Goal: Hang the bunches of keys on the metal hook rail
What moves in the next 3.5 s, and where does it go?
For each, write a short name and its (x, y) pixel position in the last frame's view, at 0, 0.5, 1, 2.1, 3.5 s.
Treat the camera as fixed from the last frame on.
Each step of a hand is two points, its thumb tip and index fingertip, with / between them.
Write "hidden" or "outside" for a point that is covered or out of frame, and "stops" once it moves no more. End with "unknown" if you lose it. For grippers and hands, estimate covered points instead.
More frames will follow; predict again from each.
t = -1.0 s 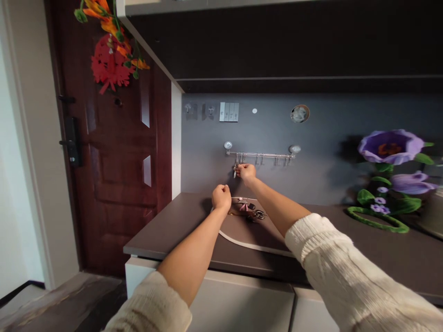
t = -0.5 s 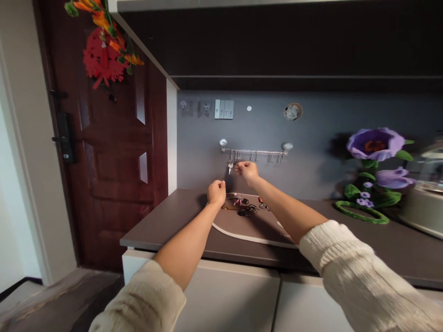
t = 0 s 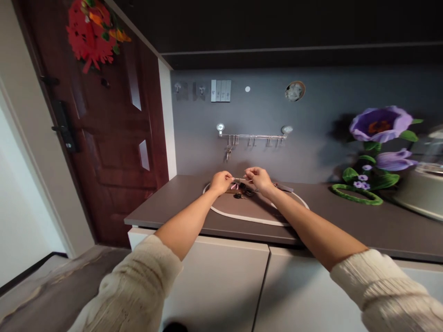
keys with pink loop strap: (234, 186) (234, 186) (234, 186) (233, 181) (242, 178)
left hand: (232, 179)/(233, 179) (233, 181)/(235, 181) (234, 178)/(238, 178) (232, 168)/(234, 170) (232, 164)/(233, 166)
right hand: (247, 172)/(245, 172) (249, 182)/(245, 183) (248, 182)/(244, 182) (246, 182)/(243, 183) (248, 166)/(249, 168)

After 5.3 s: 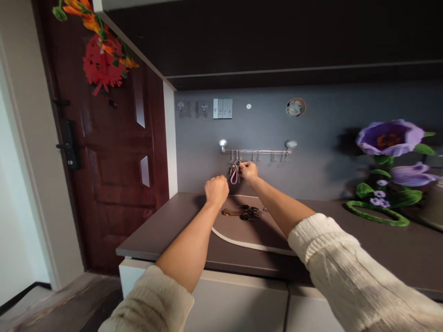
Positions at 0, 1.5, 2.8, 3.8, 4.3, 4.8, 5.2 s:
black-headed key bunch: (246, 208) (246, 208) (250, 203) (253, 200) (250, 185) (242, 166) (240, 164)
left hand: (225, 179)/(224, 183) (247, 203)/(250, 203) (248, 197)/(249, 198) (251, 194)/(253, 195) (239, 186)/(242, 189) (231, 185)/(234, 188) (230, 184)/(233, 187)

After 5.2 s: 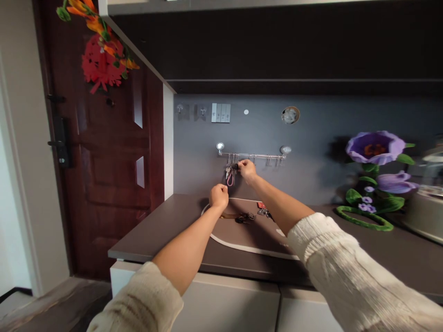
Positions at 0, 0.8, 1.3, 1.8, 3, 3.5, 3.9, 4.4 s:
keys with brown leather strap: (236, 217) (236, 217) (236, 217) (236, 217) (243, 209) (241, 203) (243, 202) (244, 200)
left hand: (226, 187)/(228, 189) (226, 187)/(228, 189) (230, 189)/(232, 190) (243, 205)/(244, 205) (248, 206)/(246, 206) (249, 193)/(246, 192) (251, 191)/(248, 190) (248, 190)/(246, 188)
right hand: (239, 163)/(238, 165) (240, 167)/(238, 169) (246, 175)/(244, 176) (257, 203)/(256, 205) (255, 210)/(253, 211) (252, 200)/(251, 199) (254, 195)/(252, 195) (252, 190)/(252, 192)

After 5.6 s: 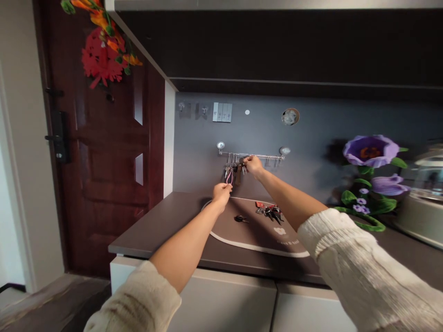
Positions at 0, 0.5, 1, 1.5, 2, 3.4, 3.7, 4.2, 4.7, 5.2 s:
black-headed key bunch: (239, 219) (239, 219) (239, 219) (239, 219) (239, 219) (239, 215) (240, 207) (243, 204) (244, 204) (248, 204)
left hand: (231, 186)/(233, 188) (231, 185)/(233, 188) (231, 186)/(233, 189) (231, 186)/(233, 189) (234, 188)/(233, 189) (243, 213)/(241, 213) (241, 204)/(239, 203) (243, 199)/(240, 198) (245, 198)/(241, 197) (248, 199)/(245, 198)
right hand: (244, 161)/(243, 163) (244, 163)/(242, 164) (239, 164)/(241, 164) (239, 168)/(240, 169) (244, 173)/(244, 174) (248, 210)/(247, 212) (246, 209)/(246, 211) (245, 203)/(245, 203) (246, 202)/(246, 202) (249, 200)/(250, 201)

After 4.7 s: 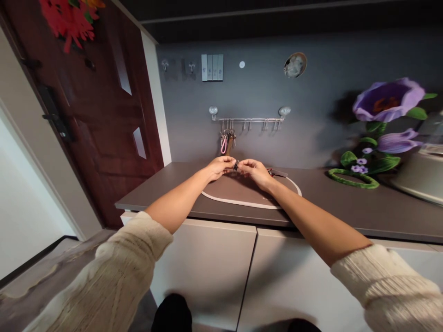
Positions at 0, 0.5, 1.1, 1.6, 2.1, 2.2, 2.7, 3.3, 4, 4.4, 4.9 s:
black-headed key bunch: (236, 167) (240, 167) (243, 150) (244, 134) stops
left hand: (238, 162)/(235, 162) (241, 162)/(238, 163) (238, 161)/(236, 163) (238, 161)/(238, 164) (237, 161)/(238, 164) (237, 161)/(238, 164) (237, 161)/(237, 164) (236, 161)/(237, 164) (246, 168)/(247, 168) (253, 174)/(256, 172) (252, 175)/(254, 176)
right hand: (238, 166)/(239, 166) (241, 163)/(243, 165) (246, 146)/(247, 149) (248, 130)/(247, 130) (248, 131)/(246, 130) (249, 132)/(247, 131) (249, 135)/(248, 134) (251, 136)/(251, 136) (263, 157)/(261, 158) (264, 169)/(261, 171) (263, 171)/(260, 172)

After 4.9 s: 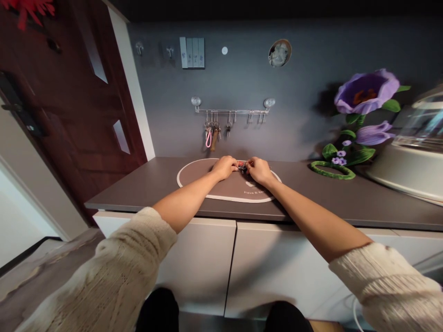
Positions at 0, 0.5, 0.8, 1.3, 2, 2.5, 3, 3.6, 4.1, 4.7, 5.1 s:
small metal keys on ring: (241, 169) (239, 164) (238, 165) (240, 163) (245, 155) (241, 128) (236, 127) (236, 130) stops
left hand: (237, 168)/(239, 169) (237, 161)/(237, 161) (239, 158)/(237, 158) (241, 158)/(239, 158) (235, 156)/(236, 163) (232, 152)/(234, 159) (233, 152)/(235, 158) (233, 151)/(234, 158) (234, 153)/(235, 160) (238, 158)/(239, 160) (240, 162)/(241, 163)
right hand: (248, 164)/(246, 165) (245, 165)/(243, 164) (241, 162)/(240, 162) (240, 159)/(242, 161) (248, 151)/(249, 154) (241, 124)/(241, 127) (239, 122)/(239, 121) (238, 127)/(239, 126) (239, 128)/(239, 128) (246, 133)/(245, 134) (253, 146)/(253, 148)

